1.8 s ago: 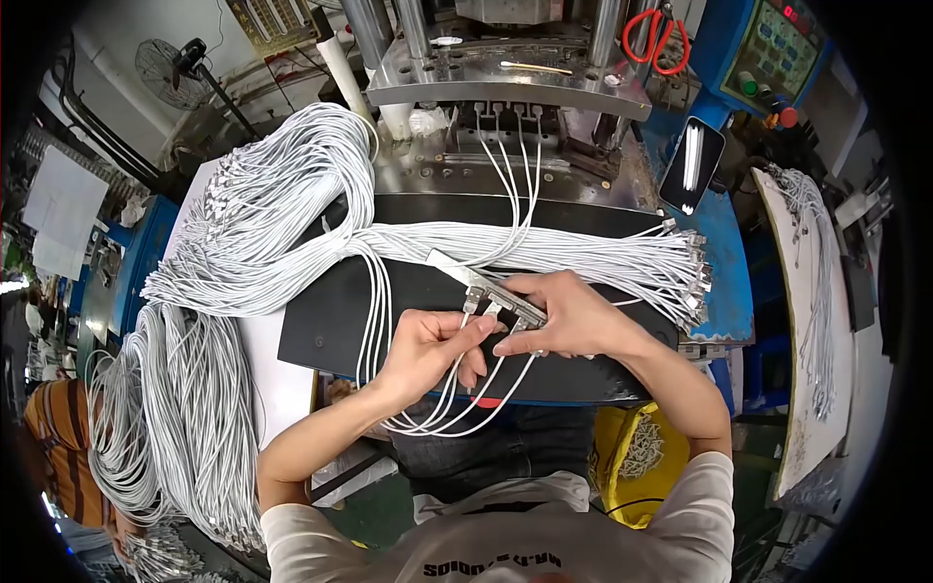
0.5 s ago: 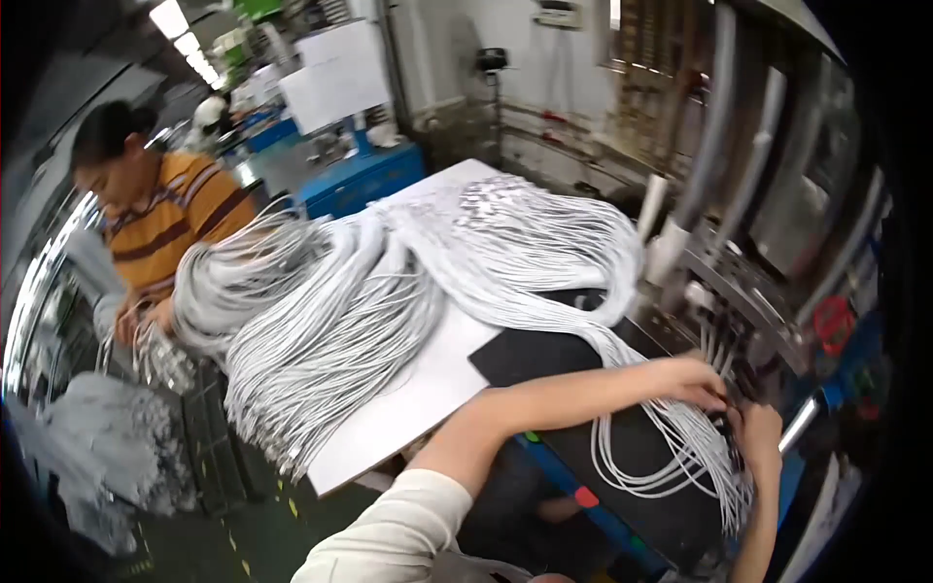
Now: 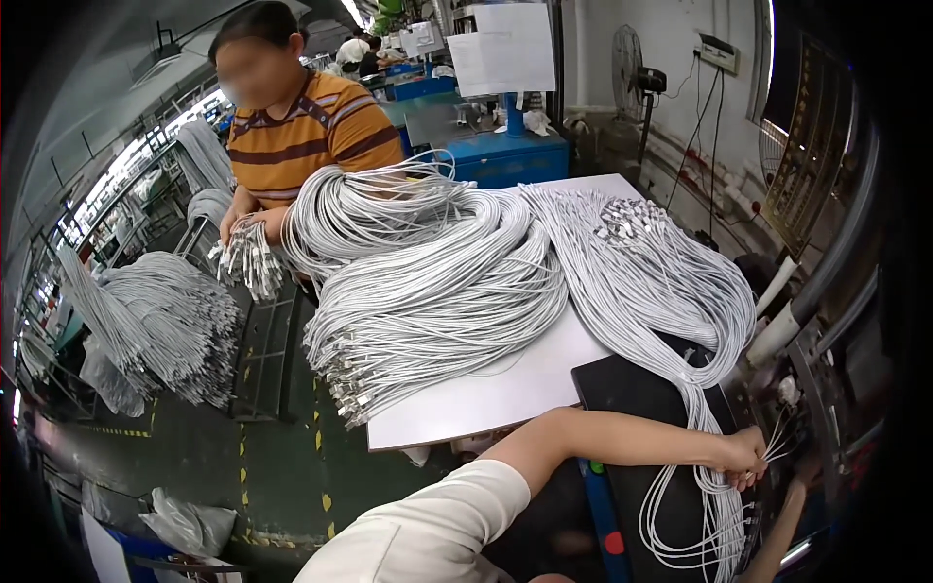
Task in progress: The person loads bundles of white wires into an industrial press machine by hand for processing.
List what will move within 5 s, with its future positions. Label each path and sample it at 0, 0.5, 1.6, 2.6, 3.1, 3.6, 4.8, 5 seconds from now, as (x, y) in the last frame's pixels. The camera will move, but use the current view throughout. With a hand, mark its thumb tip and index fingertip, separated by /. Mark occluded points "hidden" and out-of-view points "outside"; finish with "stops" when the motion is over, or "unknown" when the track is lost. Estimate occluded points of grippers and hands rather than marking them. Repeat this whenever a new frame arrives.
metal fixture bar: (752, 525) (752, 525) (797, 484) hidden hidden hidden hidden hidden
set of four white cables: (671, 554) (671, 554) (745, 508) (737, 480) (732, 478) (767, 364) stops
left hand: (759, 465)/(750, 472) (748, 464)/(729, 471) (697, 549)/(703, 532) (754, 468)/(780, 409) (784, 450)/(787, 402) (558, 464)/(535, 486) outside (661, 557)/(710, 515)
right hand: (810, 436)/(815, 428) (777, 456)/(772, 460) (771, 521)/(759, 535) (760, 444)/(785, 420) (768, 447)/(788, 422) outside/(664, 568) (760, 490)/(766, 472) (763, 468)/(763, 441)

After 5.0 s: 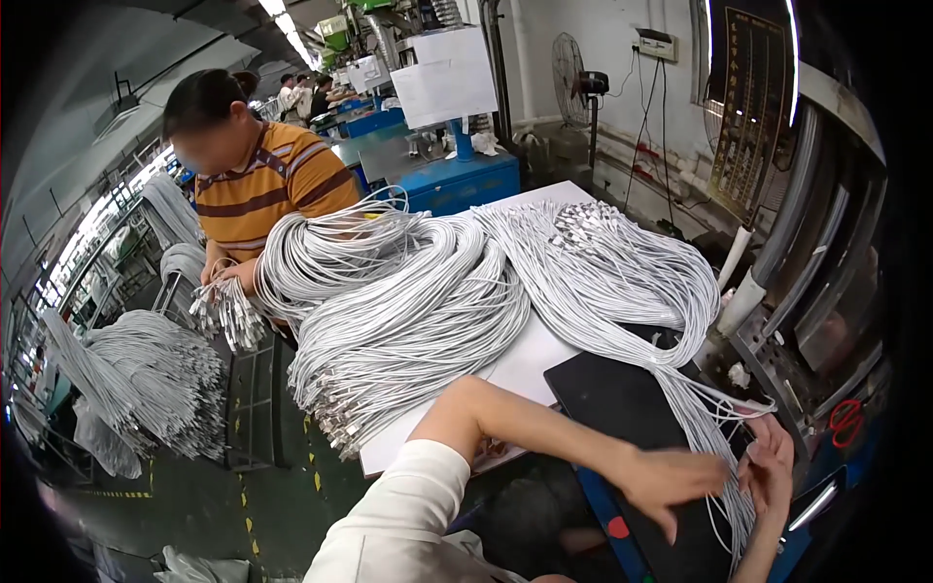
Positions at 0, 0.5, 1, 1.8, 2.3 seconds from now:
white plastic molding runner: (737, 418) (755, 405) hidden hidden hidden
left hand: (665, 534)/(706, 489) (677, 427)/(686, 390) (687, 417)/(696, 396) (690, 400)/(690, 387) (692, 391)/(697, 384)
right hand: (751, 438)/(748, 414) (762, 430)/(761, 426) (692, 479)/(724, 428) (720, 500)/(744, 442) (756, 539)/(773, 503)

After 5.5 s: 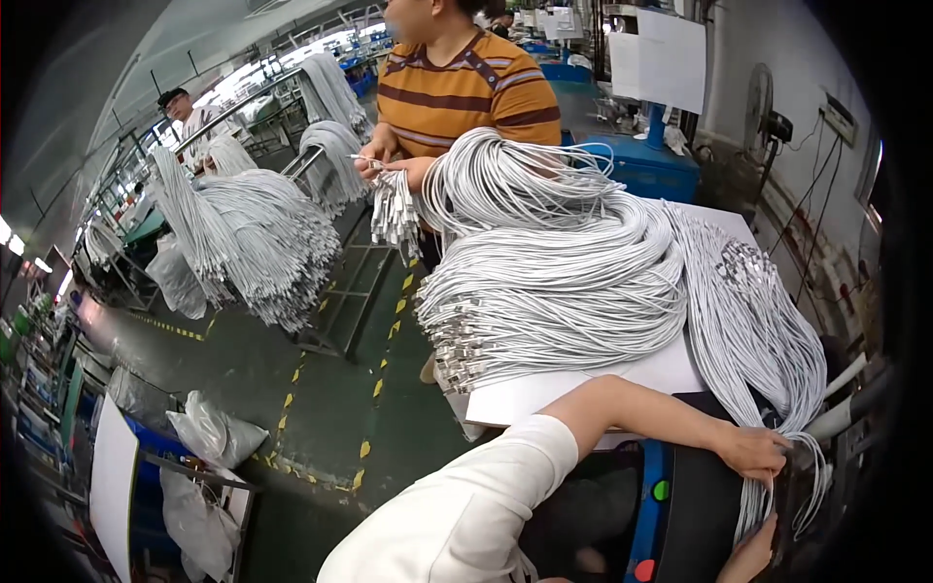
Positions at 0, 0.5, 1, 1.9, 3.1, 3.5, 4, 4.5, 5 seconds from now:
metal fixture bar: hidden hidden hidden (762, 509) (762, 509) (762, 509) (762, 509) (735, 573) (742, 535)
set of four white cables: hidden hidden hidden hidden (638, 559) (677, 537) (643, 529) (654, 517) (655, 518)
large tied bundle of white cables: (765, 445) (762, 440) (759, 433) stops
left hand: (758, 483)/(758, 467) (760, 490)/(765, 478) (753, 484)/(758, 472) (744, 469)/(758, 461) outside (776, 506)/(770, 510) (728, 543)/(713, 550) (719, 547)/(704, 551) (709, 550)/(702, 549)

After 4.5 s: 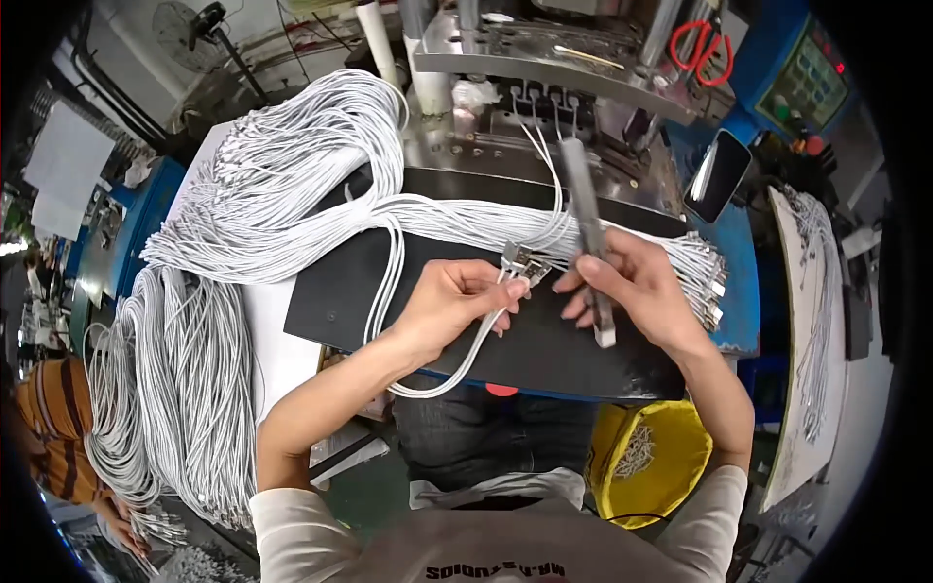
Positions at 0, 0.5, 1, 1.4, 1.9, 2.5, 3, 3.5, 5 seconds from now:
metal fixture bar: (588, 240) (535, 223) (580, 241) (553, 216) (568, 241) (552, 245) (532, 268) (539, 277) (609, 212)
set of four white cables: (423, 391) (411, 400) (497, 357) (496, 337) (489, 360) (441, 401) (437, 405) (445, 404) (501, 342)
left hand: (520, 287)/(520, 300) (519, 299)/(514, 307) (549, 291)/(549, 300) (538, 288)/(536, 289) (538, 298)/(541, 300) (516, 287)/(516, 303) (514, 296)/(514, 310) (516, 298)/(522, 306) (306, 132)/(320, 157)
right hand: (582, 260)/(575, 263) (538, 231)/(542, 253) (579, 243)/(568, 254) (559, 232)/(544, 246) (583, 212)/(556, 252) (542, 282)/(539, 265) (530, 309)/(531, 283) (544, 310)/(561, 297) (545, 151)/(558, 132)

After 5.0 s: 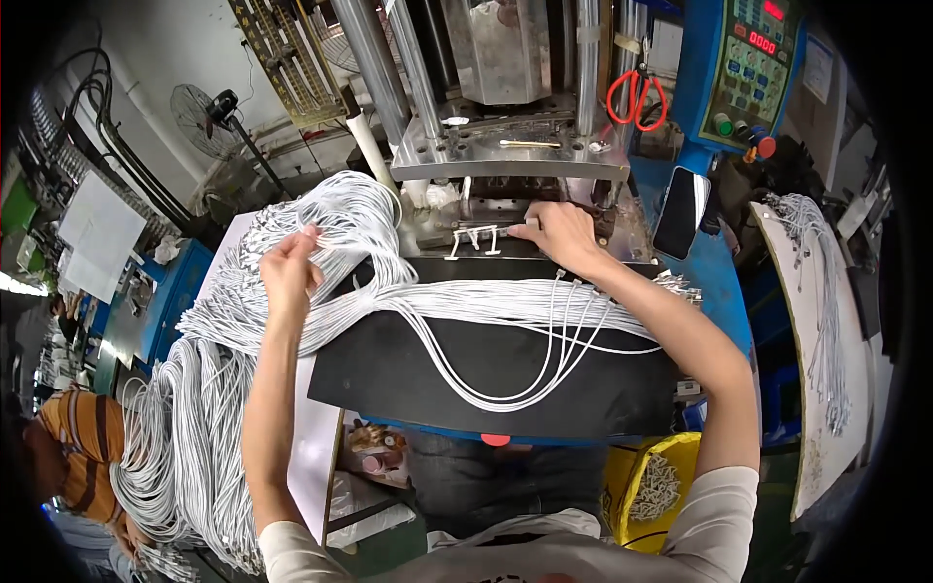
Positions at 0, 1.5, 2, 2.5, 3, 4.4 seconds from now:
metal fixture bar: (493, 233) hidden hidden (476, 260) stops
set of four white cables: (503, 402) (536, 278) stops
left hand: (322, 230)/(335, 250) (550, 233)/(513, 207) (564, 290)/(539, 216) (404, 427)/(426, 463) (399, 423)/(430, 463) outside
right hand: (526, 227)/(536, 208) (558, 203)/(549, 187) (556, 236)/(545, 193) (605, 433)/(574, 389) (605, 441)/(575, 388) (596, 436)/(577, 382)

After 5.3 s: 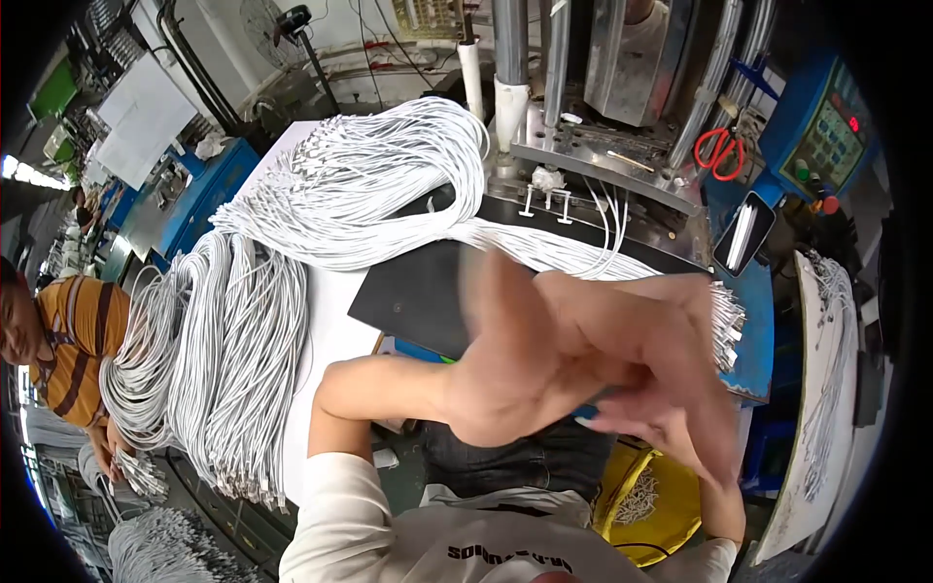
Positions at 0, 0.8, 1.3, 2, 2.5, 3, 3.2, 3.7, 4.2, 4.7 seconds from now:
white plastic molding runner: (545, 204) (517, 198) (614, 238) hidden hidden hidden hidden hidden hidden hidden
set of four white cables: hidden hidden hidden hidden (546, 224) (593, 234) (607, 234) (570, 251) (577, 262) (494, 391)
left hand: (601, 408)/(654, 433) (514, 261)/(507, 216) (506, 245)/(505, 222) (506, 235)/(501, 226) (491, 225)/(488, 212) (493, 227)/(494, 216) (493, 226)/(491, 213) (496, 237)/(495, 227) (465, 208)/(472, 225) (575, 345)/(576, 362)
right hand: (624, 421)/(639, 347) (541, 206)/(549, 202) (617, 255)/(626, 255) (597, 230)/(605, 224) (612, 257)/(614, 249) (728, 301)/(727, 280) (739, 294)/(736, 276) (641, 302)/(651, 262) (681, 294)/(683, 290) (596, 334)/(589, 310)

